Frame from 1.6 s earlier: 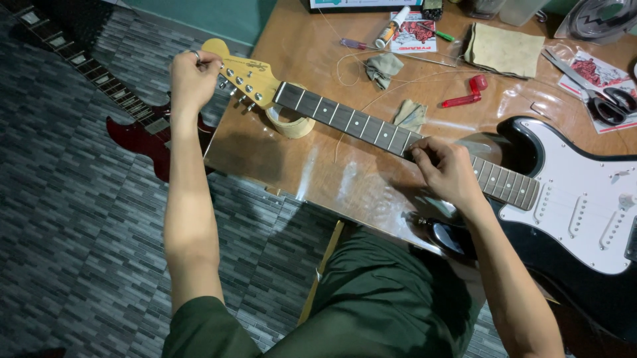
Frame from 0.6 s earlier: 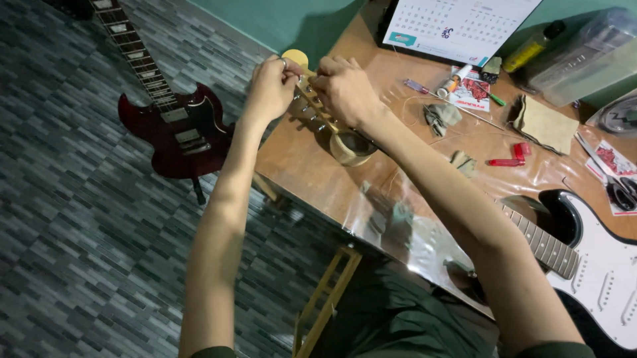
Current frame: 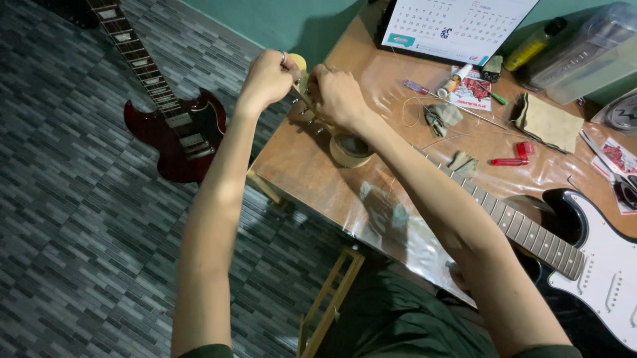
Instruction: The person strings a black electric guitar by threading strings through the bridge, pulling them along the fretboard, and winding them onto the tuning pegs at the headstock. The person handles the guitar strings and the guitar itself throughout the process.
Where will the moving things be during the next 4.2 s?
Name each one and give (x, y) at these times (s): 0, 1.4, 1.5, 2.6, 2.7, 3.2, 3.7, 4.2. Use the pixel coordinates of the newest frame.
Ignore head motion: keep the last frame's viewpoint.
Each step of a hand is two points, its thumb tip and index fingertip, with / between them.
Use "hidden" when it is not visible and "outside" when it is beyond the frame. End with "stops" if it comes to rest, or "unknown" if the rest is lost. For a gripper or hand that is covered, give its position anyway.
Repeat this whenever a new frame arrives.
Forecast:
thin metal guitar string: (305, 82) (304, 68) (305, 68) (331, 90) (345, 101) (525, 278) outside outside
left hand: (288, 78)/(299, 79) (301, 63)/(301, 62) (303, 65)/(297, 63) (306, 83)/(310, 81) (322, 95)/(327, 91) (515, 272)/(545, 277) outside outside
right hand: (310, 90)/(317, 87) (314, 73)/(311, 77) (318, 74)/(310, 77) (352, 106)/(350, 109) (365, 121)/(366, 124) (514, 278)/(537, 266) outside outside

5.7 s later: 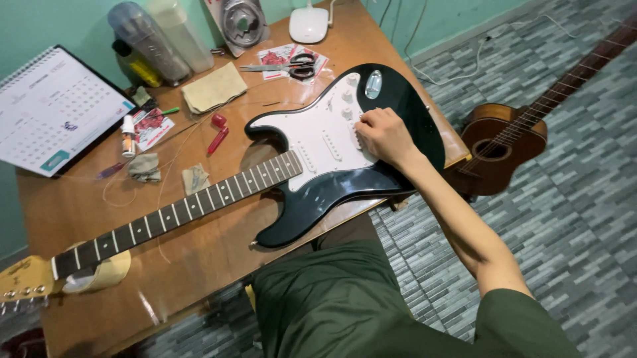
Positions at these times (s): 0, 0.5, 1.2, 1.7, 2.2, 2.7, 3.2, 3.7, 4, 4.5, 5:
thin metal guitar string: (354, 131) (389, 114) (352, 219) (363, 289) (364, 249) (389, 158) (322, 260) (302, 252) (303, 257) (307, 260) (316, 268)
right hand: (358, 126)/(360, 129) (394, 118)/(389, 105) (529, 138)/(521, 140) (351, 318)/(365, 321) (420, 150)/(424, 145) (405, 145)/(389, 154) (320, 268)/(304, 273) (315, 279)/(304, 249) (310, 259)/(305, 256) (314, 259)/(311, 260) (322, 270)/(321, 267)

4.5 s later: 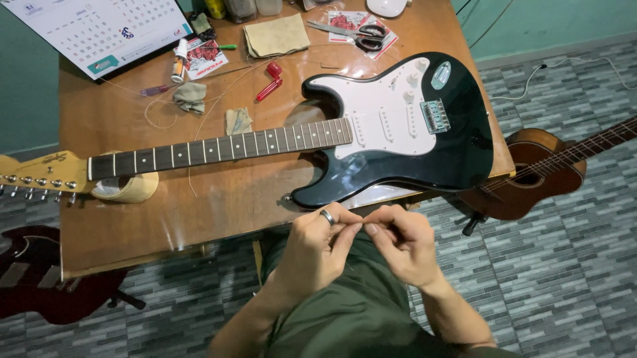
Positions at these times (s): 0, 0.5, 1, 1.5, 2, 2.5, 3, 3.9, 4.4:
thin metal guitar string: (363, 224) (374, 233) (377, 243) (378, 241) (367, 239) (347, 223) (346, 225) (350, 219) (350, 225)
left hand: (359, 225)/(357, 222) (366, 236)/(366, 238) (368, 245)/(373, 245) (368, 241)/(371, 242) (369, 243)/(360, 251) (344, 215)/(347, 220) (340, 219)/(339, 224) (344, 225)/(339, 232) (344, 226)/(340, 233)
right hand: (369, 225)/(364, 226) (383, 236)/(380, 232) (388, 246)/(381, 243) (390, 245)/(385, 243) (367, 233)/(376, 239) (350, 227)/(351, 229) (347, 226)/(347, 228) (356, 221)/(352, 214) (355, 226)/(352, 226)

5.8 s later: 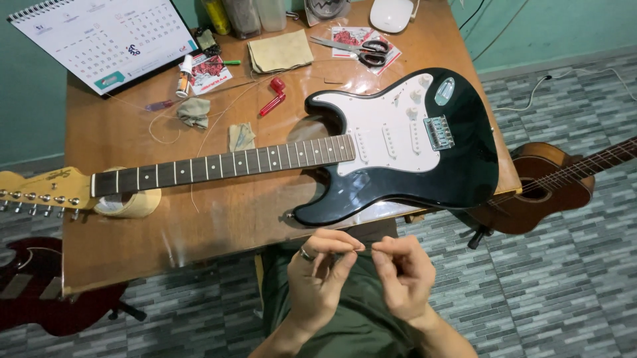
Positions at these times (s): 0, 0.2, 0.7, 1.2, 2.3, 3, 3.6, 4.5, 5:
thin metal guitar string: (367, 249) (366, 258) (361, 253) (361, 251) (364, 256) (363, 243) (353, 263) (333, 244) (330, 246)
left hand: (352, 253)/(349, 252) (360, 260)/(359, 259) (352, 257)/(352, 256) (355, 254)/(355, 254) (355, 255)/(356, 254) (322, 244)/(316, 230) (343, 253)/(345, 256) (273, 226)/(286, 227) (320, 255)/(310, 228)
right hand: (380, 254)/(378, 248) (375, 261)/(373, 259) (373, 257)/(371, 257) (369, 252)/(373, 256) (368, 256)/(374, 262) (378, 249)/(377, 250) (359, 263)/(360, 263) (364, 256)/(360, 252) (354, 249)/(352, 245)

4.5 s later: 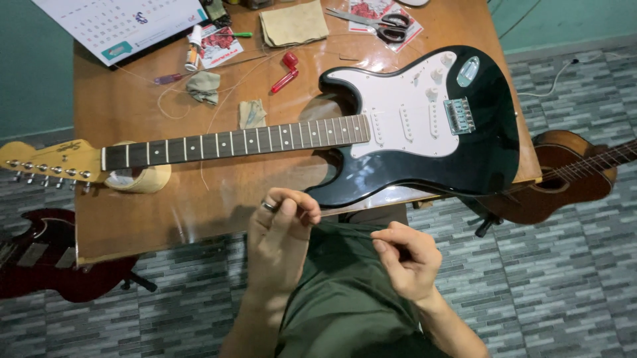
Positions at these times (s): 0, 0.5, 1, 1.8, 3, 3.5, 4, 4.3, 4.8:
thin metal guitar string: (348, 227) (344, 228) (353, 210) (350, 226) (364, 243) (362, 238) (355, 236) (356, 236) (366, 245)
left hand: (289, 206)/(303, 208) (336, 238)/(327, 210) (325, 214)/(336, 225) (341, 230)/(343, 232) (351, 246)/(355, 243) (351, 239)/(352, 239) (349, 235)/(350, 231) (346, 236)/(347, 235) (359, 245)/(352, 247)
right hand: (378, 240)/(374, 236) (369, 233)/(366, 228) (378, 210)/(372, 206) (357, 226)/(355, 229) (367, 245)/(380, 245) (367, 238)/(382, 249) (361, 242)/(359, 233) (366, 239)/(364, 235) (368, 244)/(372, 242)

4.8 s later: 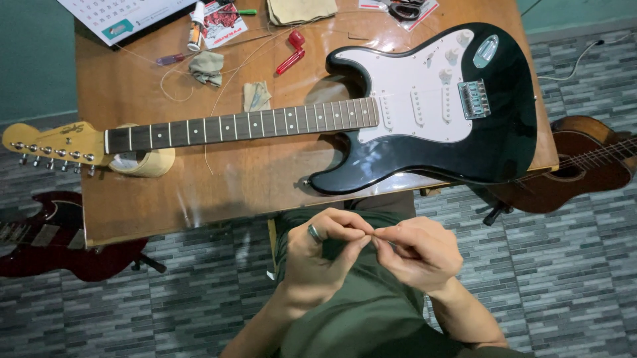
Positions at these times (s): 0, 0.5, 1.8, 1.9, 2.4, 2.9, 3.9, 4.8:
thin metal guitar string: (372, 235) (389, 248) (376, 208) (371, 208) (279, 205) (276, 47) (270, 34) (197, 126)
left hand: (366, 235)/(358, 237) (379, 259)/(362, 270) (372, 217)/(374, 199) (359, 209)/(365, 214) (41, 182)/(38, 184) (56, 64)/(44, 64) (130, 43)/(111, 40) outside
right hand: (375, 233)/(379, 232) (385, 253)/(394, 251) (385, 213)/(373, 209) (376, 218)/(365, 217) (468, 221)/(459, 220) (498, 18)/(501, 29) unknown

